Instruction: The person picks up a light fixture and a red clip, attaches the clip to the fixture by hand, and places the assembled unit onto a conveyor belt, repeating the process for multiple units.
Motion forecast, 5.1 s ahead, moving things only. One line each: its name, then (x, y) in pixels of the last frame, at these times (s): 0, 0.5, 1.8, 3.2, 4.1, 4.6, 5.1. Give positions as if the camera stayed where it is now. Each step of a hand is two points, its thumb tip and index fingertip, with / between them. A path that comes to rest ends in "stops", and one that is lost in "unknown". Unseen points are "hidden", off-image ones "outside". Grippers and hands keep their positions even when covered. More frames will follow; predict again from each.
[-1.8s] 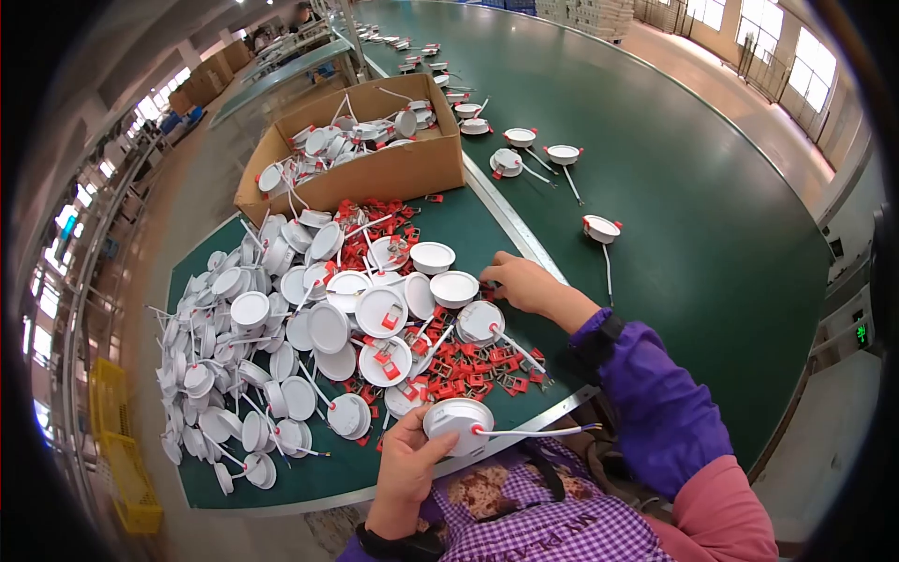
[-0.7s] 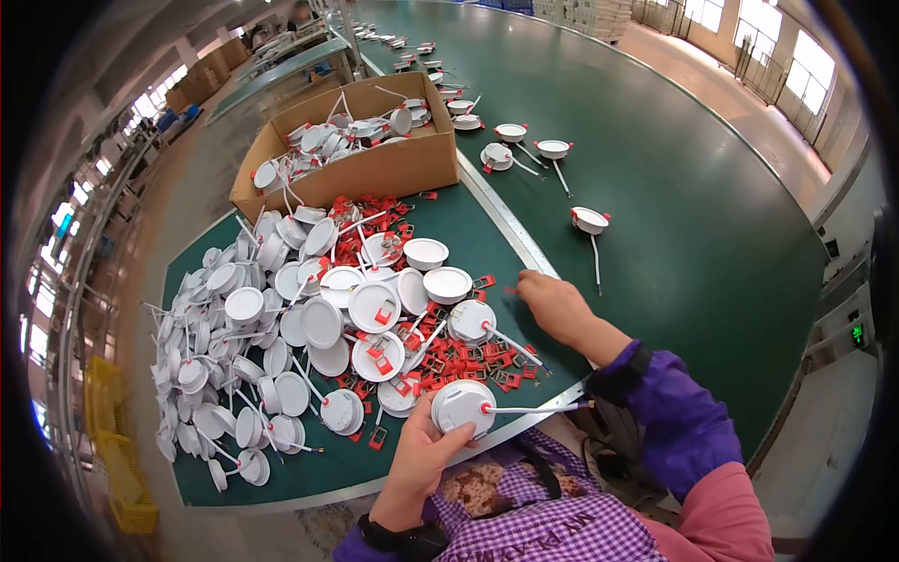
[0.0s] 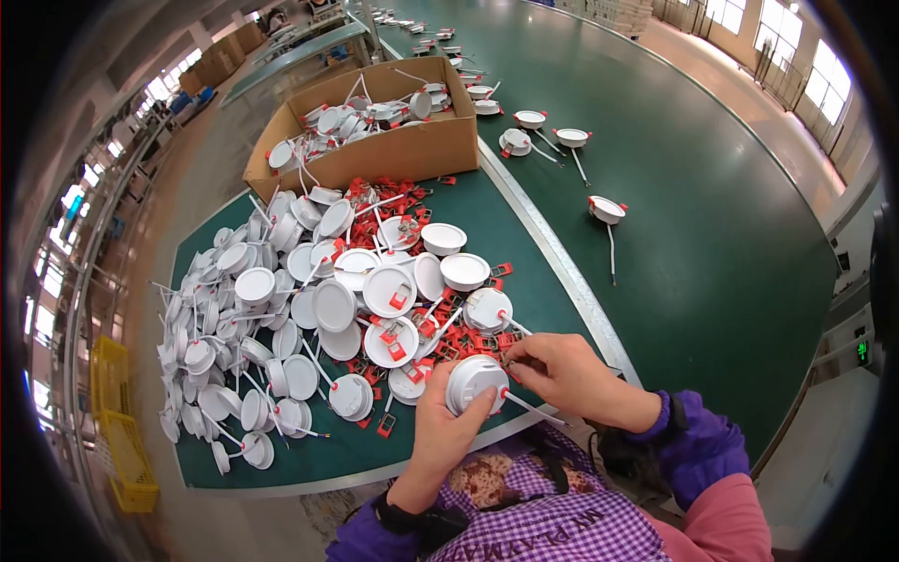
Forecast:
white round downlight with cable: (476, 385) (477, 384) (502, 386) (596, 227) stops
white round downlight with cable: (465, 271) (465, 271) (465, 271) (442, 288) (447, 349) (437, 391) (462, 392)
red spring clip: (507, 361) (492, 356) (525, 359) hidden hidden hidden hidden
red spring clip: hidden hidden hidden hidden (475, 328) (473, 371) (499, 408)
left hand: (493, 388)/(478, 367) (500, 385)/(483, 362) (519, 398)/(511, 367) (437, 305)/(435, 279) (461, 363)/(441, 340) (450, 409)/(432, 376) (470, 408)/(456, 374)
right hand: (516, 365)/(515, 353) (511, 384)/(508, 366) (538, 387)/(525, 339) (517, 281)/(516, 278) (487, 356)/(487, 341) (479, 393)/(472, 354) (510, 288)/(487, 271)

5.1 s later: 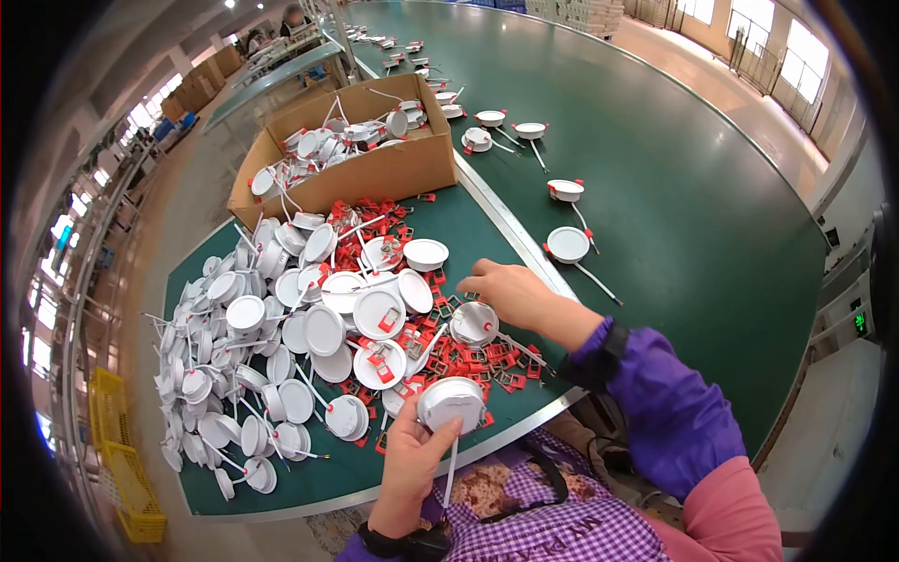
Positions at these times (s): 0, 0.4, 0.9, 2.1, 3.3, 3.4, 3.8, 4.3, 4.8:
white round downlight with cable: (451, 406) (460, 411) (485, 419) (461, 415) (600, 261) (597, 260) (565, 252) stops
white round downlight with cable: (379, 364) (379, 364) (379, 364) (379, 364) (379, 364) (379, 362) (379, 339) (351, 341) (418, 366)
red spring clip: (486, 417) (492, 422) (515, 433) hidden hidden hidden hidden hidden hidden
left hand: (459, 419)/(444, 389) (461, 417)/(456, 393) (481, 418)/(483, 400) (507, 418)/(495, 406) (369, 393)/(351, 352) (369, 386)/(355, 350) (365, 367)/(354, 340) (346, 368)/(328, 348) (426, 383)/(406, 363)
right hand: (488, 303)/(465, 289) (497, 304)/(488, 291) (526, 302)/(519, 297) (526, 419)/(507, 404) (617, 263)/(623, 243) (581, 280)/(585, 256) (533, 344)/(532, 339) (504, 368)/(493, 357) (459, 343)/(461, 330)

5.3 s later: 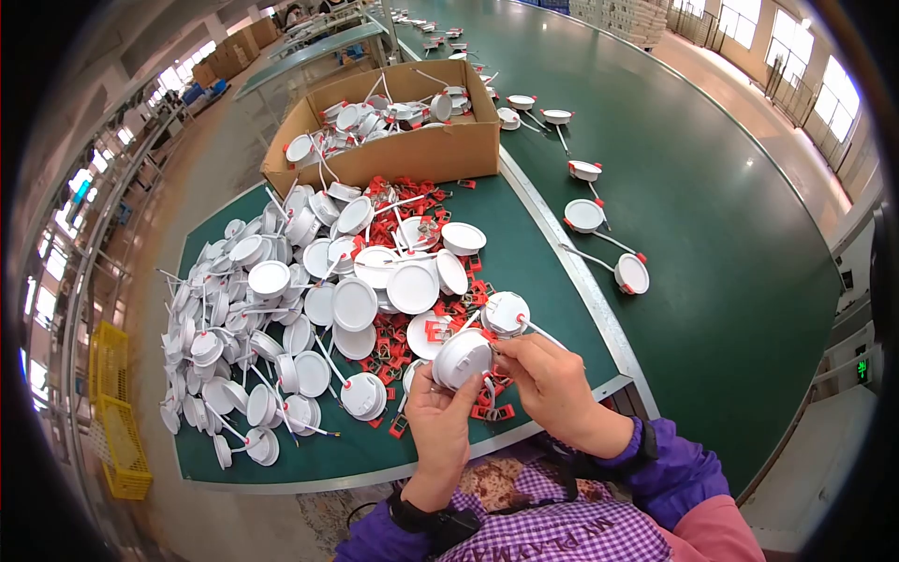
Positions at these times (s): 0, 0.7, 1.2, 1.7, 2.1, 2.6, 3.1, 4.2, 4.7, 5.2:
white round downlight with cable: (462, 360) (459, 366) (426, 370) (457, 390) (478, 402) (478, 379) (475, 389) (563, 337) (652, 246) (652, 246)
red spring clip: hidden hidden hidden (500, 400) (475, 367) (490, 343) (480, 361) hidden hidden hidden
left hand: (475, 376)/(453, 359) (476, 379)/(456, 344) (442, 381)/(421, 353) (465, 403)/(455, 370) (492, 419)/(491, 399) (492, 397)/(474, 363) (489, 399)/(468, 368) (501, 417)/(475, 356) (431, 395)/(403, 358) (427, 387)/(410, 363)
right hand: (503, 361)/(501, 347) (503, 358)/(500, 329) (503, 407)/(508, 388) (503, 399)/(505, 390) (483, 372)/(487, 355) (501, 350)/(504, 337) (514, 393)/(496, 367) (584, 328)/(578, 304) (508, 411)/(517, 405) (506, 410)/(499, 390)

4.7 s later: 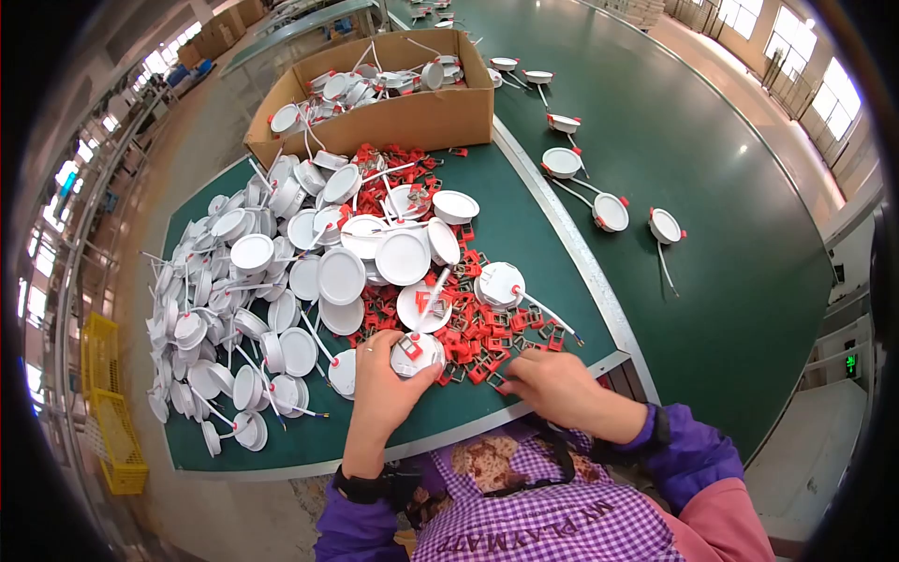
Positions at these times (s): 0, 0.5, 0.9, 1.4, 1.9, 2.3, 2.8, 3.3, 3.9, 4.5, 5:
white round downlight with cable: (417, 355) (420, 364) (451, 342) (444, 336) (441, 351) (454, 368) (484, 386) (505, 391) (490, 380) (483, 386) (437, 385)
red spring clip: hidden (491, 366) (517, 330) (471, 319) (465, 325) (477, 344) (515, 387) (517, 383) (520, 379) hidden hidden
red spring clip: hidden hidden hidden hidden hidden hidden hidden hidden (520, 318) (508, 330) (546, 285)
left hand: (429, 369)/(399, 331) (426, 361)/(407, 336) (442, 346)/(432, 320) (459, 348)/(430, 325) (450, 365)/(435, 337) (454, 384)/(442, 352) (492, 397)/(479, 330) (523, 389)/(505, 331) (483, 387)/(469, 356) (479, 387)/(478, 362) (456, 387)/(445, 353)
right hand: (510, 385)/(518, 379) (507, 384)/(499, 363) (515, 331)/(517, 317) (484, 339)/(480, 324) (476, 344)/(473, 317) (479, 366)/(478, 330) (491, 328)/(451, 349) (501, 343)/(474, 353) (536, 316)/(530, 316) (523, 325)/(518, 325) (559, 294)/(554, 289)

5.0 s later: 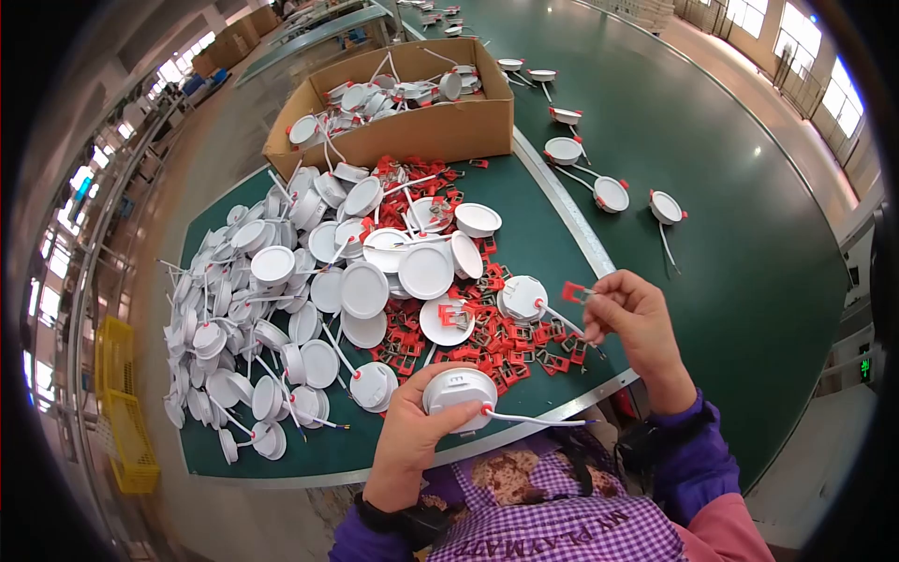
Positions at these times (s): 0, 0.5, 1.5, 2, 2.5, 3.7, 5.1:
white round downlight with cable: (459, 399) (489, 393) (515, 409) (633, 268) (644, 205) stops
white round downlight with cable: (523, 298) (523, 298) (523, 298) (523, 298) (535, 295) (513, 358) (491, 410)
red spring clip: (576, 294) (505, 364) (527, 384) hidden hidden hidden hidden
red spring clip: hidden hidden hidden hidden (580, 351) (550, 336) (527, 387)
left hand: (480, 403)/(469, 366) (513, 393)/(494, 380) (532, 413)/(515, 393) (536, 333)/(531, 279) (519, 315)/(537, 266) (527, 363)/(503, 342) (501, 422)/(480, 392)
right hand: (589, 302)/(584, 297) (530, 396)/(519, 374) (542, 403)/(532, 362) (652, 269)/(654, 246) (589, 353)/(590, 344) (554, 350)/(558, 341) (526, 411)/(523, 370)

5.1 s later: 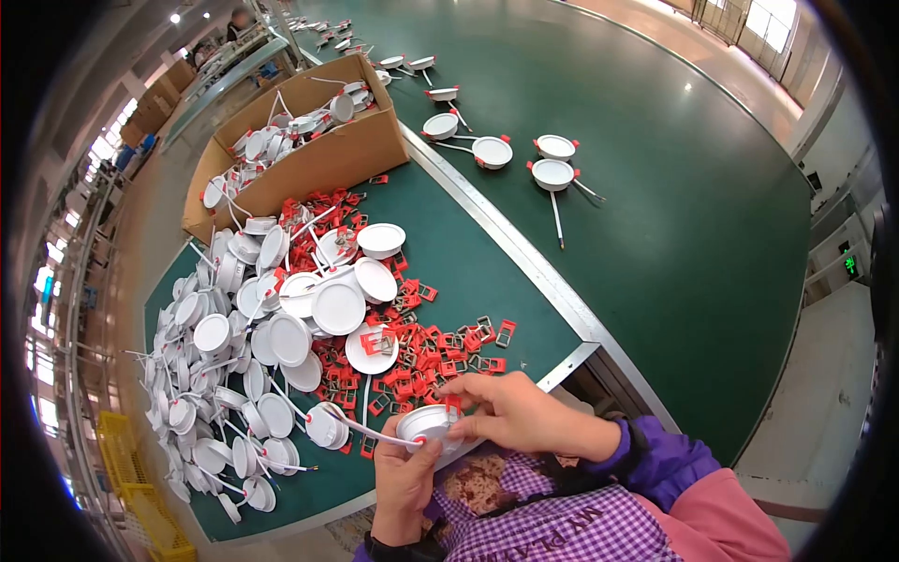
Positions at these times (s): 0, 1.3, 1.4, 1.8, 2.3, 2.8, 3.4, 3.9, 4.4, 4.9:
white round downlight with cable: (428, 429) (449, 415) (448, 414) (407, 402) (383, 421) (384, 442) (375, 442) (359, 436) (413, 405) (425, 400)
red spring clip: (452, 402) hidden hidden (432, 427) (409, 443) (412, 461) hidden hidden hidden hidden
red spring clip: hidden hidden hidden hidden hidden hidden hidden (474, 434) (420, 370) (432, 375)
left hand: (437, 441)/(414, 413) (468, 424)/(454, 399) (462, 419)/(450, 396) (413, 399)/(403, 378) (379, 422)/(365, 399) (380, 445)/(363, 420) (378, 447)/(359, 420) (368, 442)/(347, 418) (429, 411)/(408, 389) (442, 404)/(421, 387)
right hand: (455, 427)/(445, 385) (484, 407)/(476, 399) (480, 412)/(471, 406) (458, 354)/(456, 336) (501, 381)/(503, 374) (496, 407)/(487, 397) (474, 422)/(466, 417) (482, 451)/(480, 443) (439, 381)/(436, 368) (458, 395)/(446, 378)

